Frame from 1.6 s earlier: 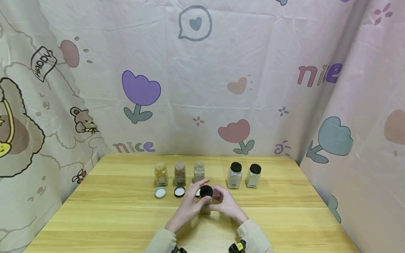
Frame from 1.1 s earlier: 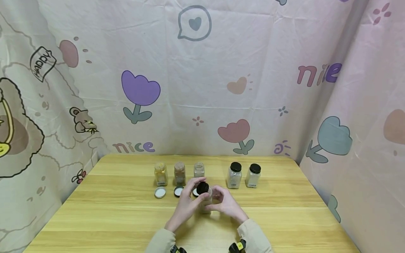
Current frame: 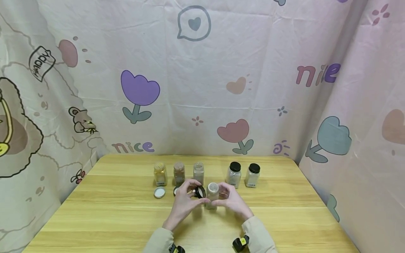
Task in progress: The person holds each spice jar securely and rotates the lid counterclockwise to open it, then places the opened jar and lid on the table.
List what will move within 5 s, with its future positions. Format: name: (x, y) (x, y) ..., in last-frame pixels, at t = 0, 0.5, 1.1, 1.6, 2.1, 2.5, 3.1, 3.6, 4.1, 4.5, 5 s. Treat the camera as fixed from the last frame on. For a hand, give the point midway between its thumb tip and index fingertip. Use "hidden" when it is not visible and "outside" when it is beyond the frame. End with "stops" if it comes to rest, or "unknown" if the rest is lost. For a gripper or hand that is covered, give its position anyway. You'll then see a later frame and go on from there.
slim glass jar of beige spice: (213, 196) (216, 189) (216, 180) (215, 175) stops
black lid with white liner: (200, 192) (200, 197) (202, 198) (204, 197) (207, 195) (210, 193) (214, 192) stops
left hand: (200, 195) (202, 200) (203, 200) (205, 198) (205, 198) (209, 195) (211, 194) (208, 193) (200, 190) (197, 188) (196, 188)
right hand: (208, 198) (211, 189) (213, 179) (214, 174) (216, 173) (221, 174) (235, 171) (233, 170) (231, 170) (230, 171) (229, 177)

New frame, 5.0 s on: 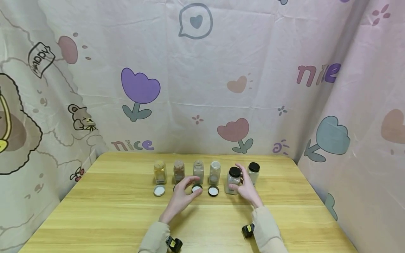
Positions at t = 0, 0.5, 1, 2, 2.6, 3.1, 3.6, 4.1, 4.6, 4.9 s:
wide glass jar of white spice: (233, 182) (231, 189) (228, 192) (211, 199) (208, 199) stops
black lid with white liner: (235, 171) (233, 178) (231, 182) (212, 189) (209, 188) (205, 187) stops
left hand: (196, 187) (197, 187) (198, 187) (197, 186) (203, 186) (204, 187) stops
right hand: (229, 176) (225, 182) (221, 188) (204, 194) (203, 198) (201, 199) stops

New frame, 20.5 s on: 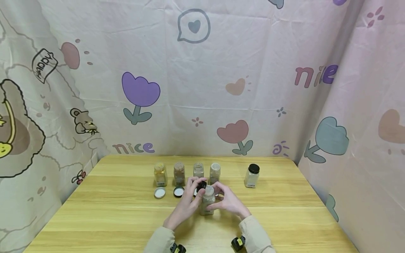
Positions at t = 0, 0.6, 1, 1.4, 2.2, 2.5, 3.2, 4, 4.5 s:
wide glass jar of white spice: (208, 200) (212, 202) (217, 202) (223, 202) (232, 193) (232, 187) (231, 180) (230, 175) (230, 175)
black lid with white liner: (201, 186) (202, 188) (203, 192) (205, 194) (209, 198) (212, 200) (213, 199) (214, 196) (221, 195)
left hand: (202, 186) (203, 189) (203, 195) (205, 198) (209, 202) (212, 202) (213, 201) (213, 198) (220, 197)
right hand: (204, 202) (209, 203) (214, 203) (220, 204) (229, 194) (228, 186) (228, 178) (233, 171) (244, 168)

